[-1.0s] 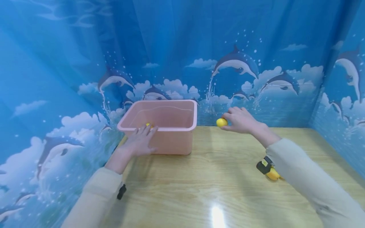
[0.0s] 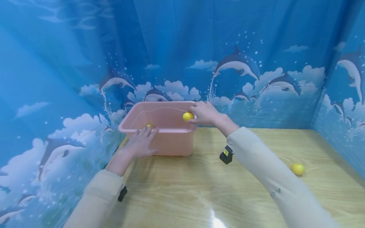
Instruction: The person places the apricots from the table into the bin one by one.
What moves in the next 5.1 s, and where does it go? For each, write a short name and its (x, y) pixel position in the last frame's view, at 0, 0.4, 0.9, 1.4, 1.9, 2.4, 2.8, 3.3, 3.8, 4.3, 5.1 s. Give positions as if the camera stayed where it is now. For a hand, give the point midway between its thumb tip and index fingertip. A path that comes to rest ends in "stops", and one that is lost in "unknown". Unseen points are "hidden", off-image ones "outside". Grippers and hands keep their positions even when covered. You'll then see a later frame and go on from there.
greenish-yellow apricot: (298, 169) (298, 169) (298, 169) (298, 169) (298, 169) (298, 169) (298, 169) (298, 169) (298, 168) (299, 162) (274, 142)
right hand: (188, 119) (184, 119) (187, 119) (208, 129) (239, 141) (273, 150) (291, 158) (296, 167) (296, 169) (296, 163) (272, 144)

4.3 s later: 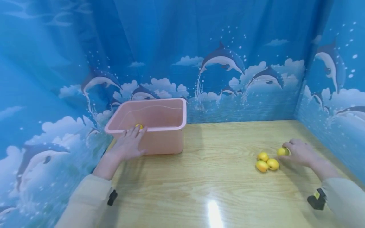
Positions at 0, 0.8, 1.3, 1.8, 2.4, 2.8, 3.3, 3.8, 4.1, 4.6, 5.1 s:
greenish-yellow apricot: (283, 152) (260, 134) (237, 130) (221, 127) (202, 119) (189, 114) (175, 115) hidden hidden hidden hidden
right hand: (281, 153) (259, 137) (236, 132) (221, 129) (202, 120) (188, 116) (175, 117) (172, 117) (179, 119) (207, 132) (242, 140)

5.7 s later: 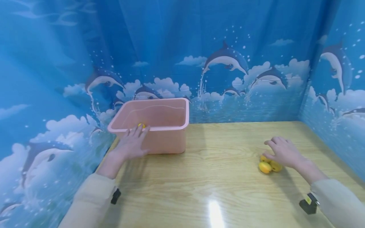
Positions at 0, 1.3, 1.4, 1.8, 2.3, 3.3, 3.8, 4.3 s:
yellow apricot: (265, 158) (267, 156) (266, 156) (262, 148) (246, 134) (206, 119) (183, 114) hidden
right hand: (265, 150) (265, 158) (264, 157) (260, 150) (245, 137) (205, 123) (182, 117) (173, 117)

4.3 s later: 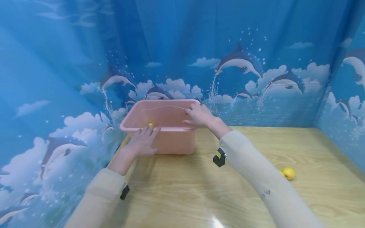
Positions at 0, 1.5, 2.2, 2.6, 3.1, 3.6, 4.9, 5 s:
orange-yellow apricot: (281, 174) (281, 174) (279, 174) (276, 173) (267, 161) (257, 151) (212, 124) (208, 121)
right hand: (184, 119) (268, 160) (276, 175) (273, 174) (265, 163) (254, 154) (209, 127) (206, 124)

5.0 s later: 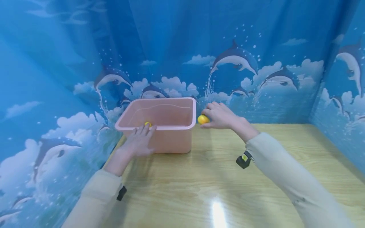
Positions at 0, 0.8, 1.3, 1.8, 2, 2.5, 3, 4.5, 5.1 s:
orange-yellow apricot: (204, 120) (185, 115) hidden hidden hidden hidden hidden hidden hidden
yellow apricot with dark spot: (284, 170) (284, 170) (284, 170) (284, 170) (284, 170) (284, 170) (284, 170) (277, 162) (257, 147)
right hand: (201, 123) (183, 117) (180, 116) (201, 125) (214, 131) (253, 146) (275, 159) (273, 163) (254, 150)

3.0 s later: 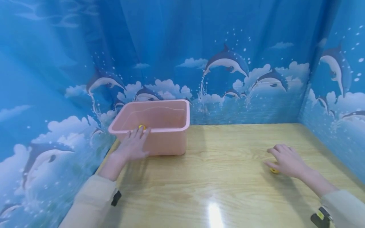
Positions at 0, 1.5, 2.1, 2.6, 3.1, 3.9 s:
yellow apricot with dark spot: (275, 169) (269, 160) (249, 146) (232, 132) (212, 120) (179, 116)
right hand: (267, 158) (265, 162) (247, 149) (230, 136) (211, 124) (177, 118)

